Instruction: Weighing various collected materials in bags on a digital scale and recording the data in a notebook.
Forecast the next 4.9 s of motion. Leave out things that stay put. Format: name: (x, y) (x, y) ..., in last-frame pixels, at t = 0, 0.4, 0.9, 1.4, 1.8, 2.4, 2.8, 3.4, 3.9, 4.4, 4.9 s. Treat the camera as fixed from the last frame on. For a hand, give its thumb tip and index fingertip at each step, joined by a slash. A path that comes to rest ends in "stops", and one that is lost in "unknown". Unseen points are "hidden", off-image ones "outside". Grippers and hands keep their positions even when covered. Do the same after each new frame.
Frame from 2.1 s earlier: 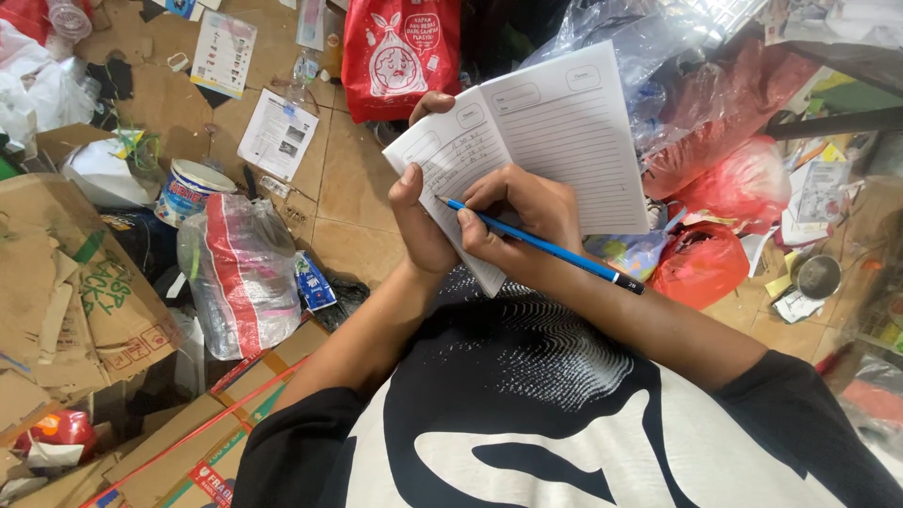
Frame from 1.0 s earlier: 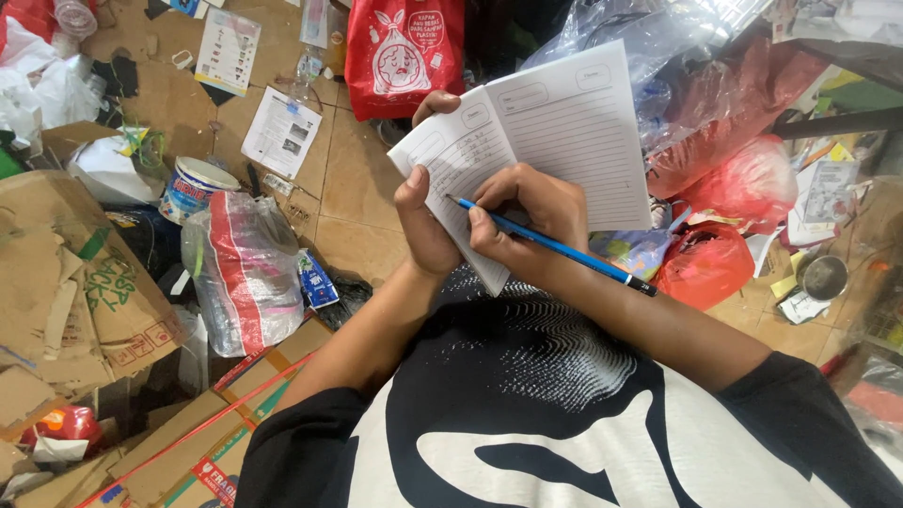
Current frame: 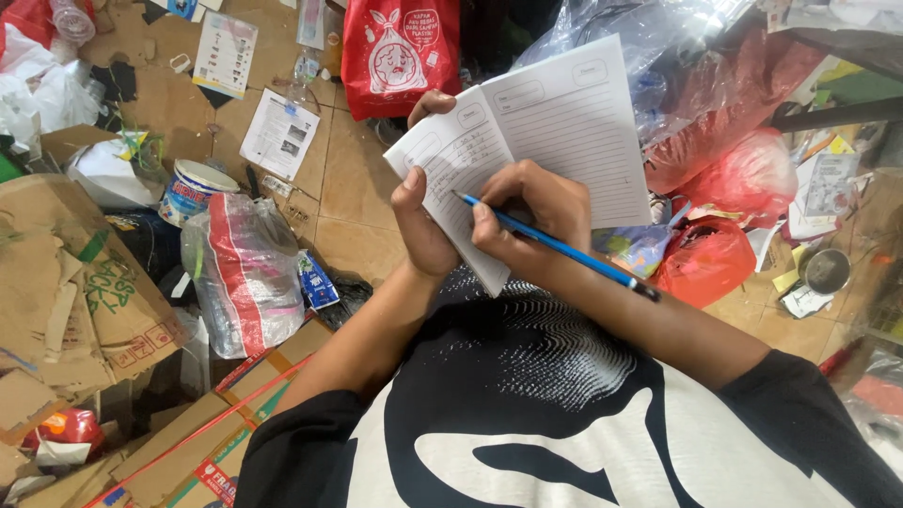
right hand: (476, 206)/(493, 199) (479, 209)/(497, 197) (472, 211)/(490, 200) (475, 207)/(491, 198) (476, 204)/(494, 197) (476, 202)/(491, 194) (473, 200)/(488, 193) (500, 204)/(512, 187) (500, 200)/(517, 186) (481, 201)/(502, 188) (484, 201)/(506, 189)

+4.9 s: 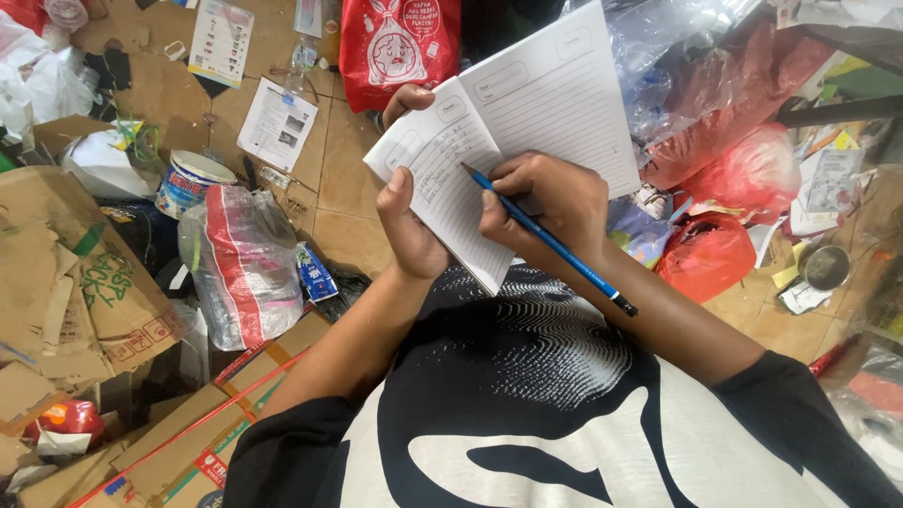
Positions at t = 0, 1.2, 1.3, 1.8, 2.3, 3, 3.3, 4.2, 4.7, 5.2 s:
green-covered lined notebook: (498, 144) (497, 145) (496, 145) (496, 145) (498, 145) (504, 144) (491, 145) (506, 186) (710, 113) outside
blue pencil: (547, 238) (545, 236) (545, 237) (549, 236) (551, 237) (553, 232) (617, 220) hidden hidden hidden
left hand: (398, 177)/(424, 101) (399, 176)/(422, 102) (398, 175)/(422, 104) (402, 178)/(425, 105) (403, 175)/(425, 102) (416, 169)/(433, 102) (422, 157)/(431, 96) (497, 125)/(501, 115) (613, 161)/(592, 118) (556, 223)/(547, 196)
right hand: (478, 198)/(501, 185) (480, 191)/(502, 183) (480, 194)/(502, 183) (484, 190)/(506, 182) (490, 187)/(512, 181) (497, 183)/(518, 180) (547, 198)/(547, 181) (561, 274)/(579, 210) (774, 171)/(752, 156) unknown

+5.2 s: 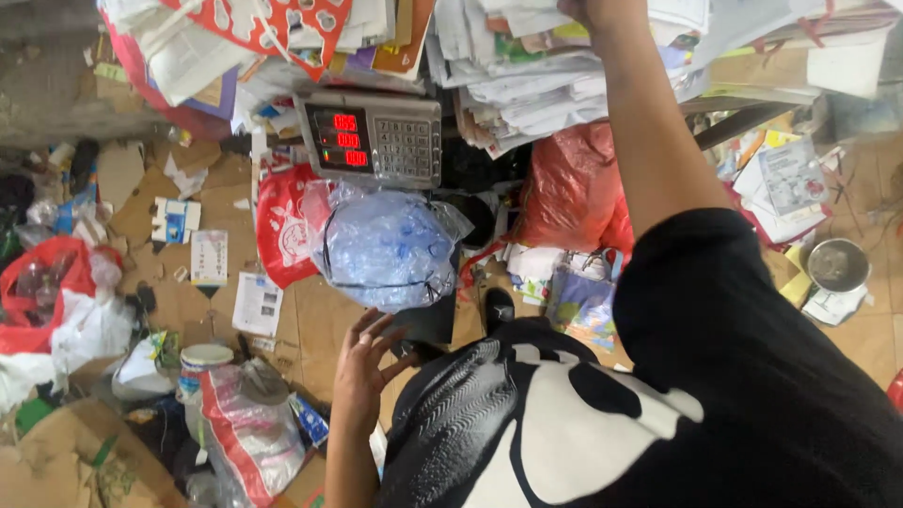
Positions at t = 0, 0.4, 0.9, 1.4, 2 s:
green-covered lined notebook: (484, 104) (498, 22) outside outside hidden
clear bag of pale blue plastic: (388, 248) (388, 248) (359, 261) (359, 301) (400, 316)
left hand: (363, 337)/(376, 312) (351, 345)/(361, 321) (341, 303)/(295, 302) (340, 382)/(331, 369) (370, 413)/(372, 406)

